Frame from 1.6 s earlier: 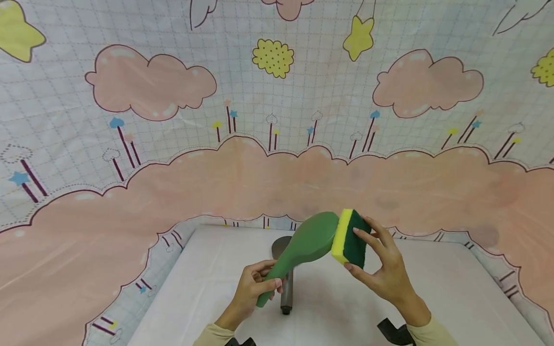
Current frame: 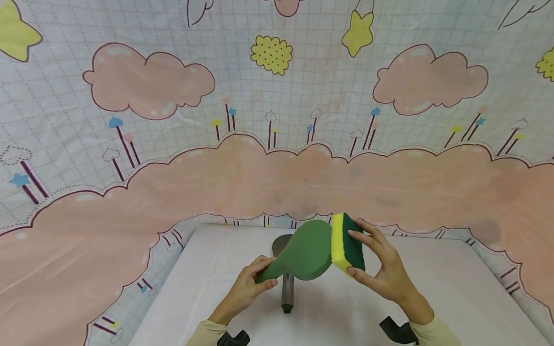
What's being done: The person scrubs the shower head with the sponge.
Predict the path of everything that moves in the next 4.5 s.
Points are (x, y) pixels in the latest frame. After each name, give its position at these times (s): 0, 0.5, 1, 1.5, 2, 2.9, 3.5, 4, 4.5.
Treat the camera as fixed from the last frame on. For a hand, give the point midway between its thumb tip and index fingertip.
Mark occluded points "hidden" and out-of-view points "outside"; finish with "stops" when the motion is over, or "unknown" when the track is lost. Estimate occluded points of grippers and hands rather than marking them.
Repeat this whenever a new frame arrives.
green shower head: (296, 256) (302, 255) (307, 252) (307, 249) (309, 246) (311, 245) (307, 242) stops
yellow and green sponge: (347, 243) (351, 237) (355, 234) (342, 236) (338, 236) (349, 234) (340, 239) (337, 241) (330, 252)
left hand: (273, 269) (279, 270) (288, 267) (294, 264) (300, 266) (295, 266) stops
right hand: (342, 251) (345, 245) (349, 244) (335, 248) (331, 247) (340, 242) (331, 247) (328, 250) (320, 261)

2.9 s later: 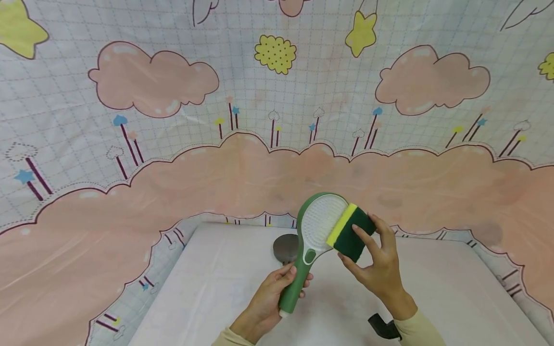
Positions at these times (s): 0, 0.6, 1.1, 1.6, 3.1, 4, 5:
green shower head: (313, 244) (309, 240) (308, 240) (311, 240) (306, 239) (303, 235) (302, 231)
yellow and green sponge: (351, 233) (342, 238) (340, 240) (333, 251) (326, 255) (319, 259) (312, 273)
left hand: (297, 265) (296, 262) (297, 263) (297, 263) (294, 260) (290, 252) (290, 248)
right hand: (342, 241) (334, 246) (330, 249) (322, 260) (317, 264) (308, 269) (303, 283)

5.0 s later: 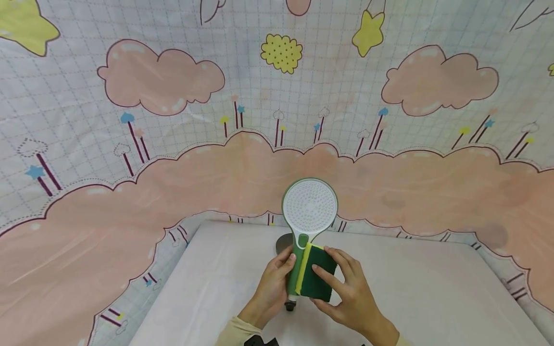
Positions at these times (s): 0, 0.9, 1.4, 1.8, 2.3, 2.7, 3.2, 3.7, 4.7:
yellow and green sponge: (316, 272) (315, 273) (323, 261) (328, 257) (335, 253) (341, 247) (341, 245) (337, 246) (323, 263)
left hand: (294, 247) (297, 248) (293, 250) (293, 250) (300, 257) (299, 264) (299, 264) (301, 263) (299, 256)
right hand: (306, 282) (306, 282) (313, 272) (318, 267) (325, 262) (330, 257) (331, 255) (327, 257) (315, 272)

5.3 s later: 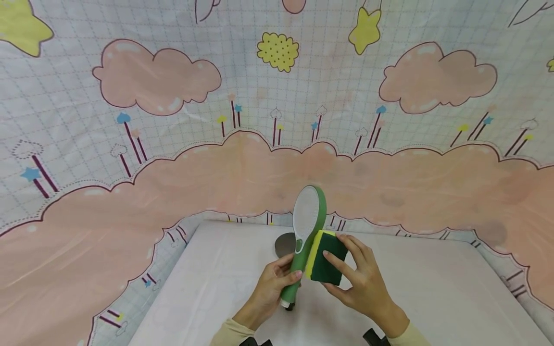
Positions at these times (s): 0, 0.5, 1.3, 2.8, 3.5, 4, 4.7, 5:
green shower head: (305, 238) (301, 242) (301, 246) (304, 253) (313, 250) (308, 241) (302, 236) (299, 237)
yellow and green sponge: (326, 258) (336, 247) (340, 246) (347, 244) (338, 249) (331, 252) (323, 265) (323, 273)
left hand: (297, 262) (293, 266) (289, 269) (285, 275) (297, 269) (300, 263) (302, 257) (299, 256)
right hand: (317, 267) (325, 258) (331, 256) (339, 253) (329, 258) (323, 262) (314, 274) (312, 282)

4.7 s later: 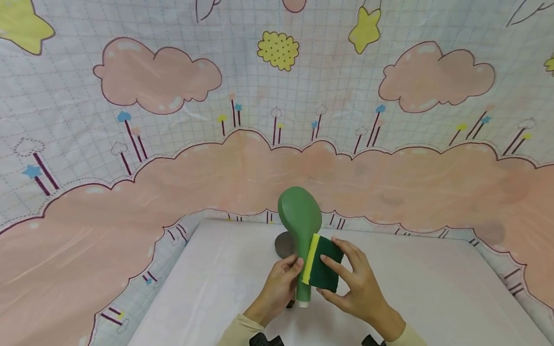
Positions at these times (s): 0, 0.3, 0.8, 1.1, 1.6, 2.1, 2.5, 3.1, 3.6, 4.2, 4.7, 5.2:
green shower head: (302, 235) (298, 233) (295, 234) (292, 236) (298, 236) (309, 244) (320, 246) (330, 252) (333, 254) (337, 256) (336, 259) (333, 249)
yellow and green sponge: (323, 263) (322, 271) (321, 278) (325, 281) (344, 278) (371, 270) (380, 272) (386, 280) (386, 281) (384, 282) (383, 283) (380, 278)
left hand: (302, 255) (298, 254) (302, 257) (303, 259) (304, 257) (312, 259) (324, 260) (333, 265) (338, 267) (340, 268) (335, 273) (331, 272)
right hand: (314, 272) (312, 280) (312, 288) (315, 291) (333, 287) (360, 279) (367, 280) (372, 288) (372, 289) (371, 290) (370, 291) (367, 286)

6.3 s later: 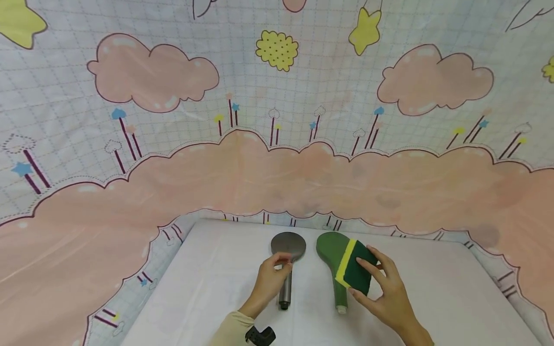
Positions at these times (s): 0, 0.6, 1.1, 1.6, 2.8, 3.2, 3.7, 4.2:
yellow and green sponge: (357, 266) (335, 267) (331, 268) (332, 268) (333, 262) (328, 264) (321, 270) (320, 269)
gray metallic shower head: (288, 251) (288, 251) (288, 251) (288, 260) (292, 241) (297, 240) (303, 243) (306, 240)
left hand: (288, 260) (278, 270) (282, 275) (283, 275) (288, 260) (291, 260) (294, 263) (296, 266)
right hand: (348, 275) (326, 274) (321, 275) (322, 275) (322, 270) (317, 271) (309, 280) (309, 279)

